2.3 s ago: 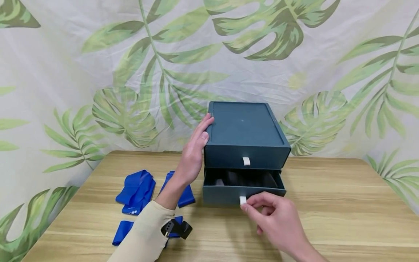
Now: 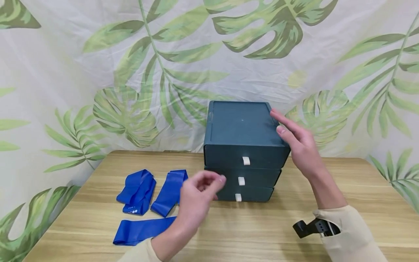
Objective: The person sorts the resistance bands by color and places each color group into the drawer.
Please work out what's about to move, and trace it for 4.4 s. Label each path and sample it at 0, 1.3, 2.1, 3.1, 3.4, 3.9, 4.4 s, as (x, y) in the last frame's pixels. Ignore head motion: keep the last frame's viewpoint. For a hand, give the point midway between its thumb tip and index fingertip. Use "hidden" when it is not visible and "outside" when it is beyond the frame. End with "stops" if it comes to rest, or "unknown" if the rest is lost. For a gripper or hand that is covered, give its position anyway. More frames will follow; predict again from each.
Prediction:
dark teal drawer with white tab: (240, 194) (241, 199) (243, 214) (248, 218) stops
blue resistance band: (170, 191) (170, 191) (170, 191) (170, 191) (170, 191) (177, 191) (180, 185)
left hand: (215, 175) (235, 208) (233, 231) (193, 190) (175, 164) (172, 173) (170, 165)

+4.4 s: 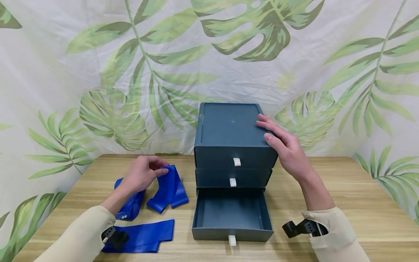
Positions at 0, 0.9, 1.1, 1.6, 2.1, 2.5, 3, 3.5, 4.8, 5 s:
blue resistance band: (168, 189) (186, 191) hidden (246, 201) (250, 213) (240, 215) (232, 214) (228, 212) stops
left hand: (161, 168) (173, 163) (187, 166) (233, 177) (238, 198) (223, 204) (210, 197) (197, 194) (161, 232) (162, 218)

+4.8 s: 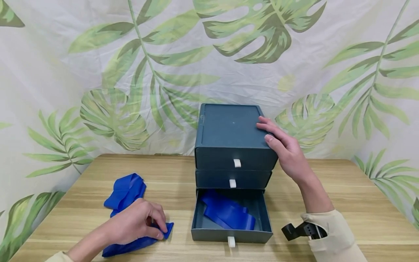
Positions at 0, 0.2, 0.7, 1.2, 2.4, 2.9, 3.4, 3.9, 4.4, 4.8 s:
blue resistance band: (139, 242) (138, 238) (175, 209) (222, 202) (225, 212) (219, 214) stops
left hand: (161, 232) (162, 219) (179, 186) (224, 179) (215, 200) (200, 192) (171, 186) (122, 179) (116, 194) (119, 202)

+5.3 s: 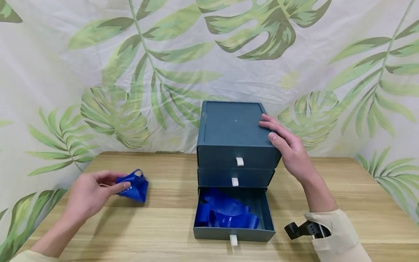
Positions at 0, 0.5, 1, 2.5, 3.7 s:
blue resistance band with white logo: (134, 187) (156, 176) (209, 185) (233, 210) hidden
left hand: (124, 180) (143, 162) (197, 169) (214, 196) unknown

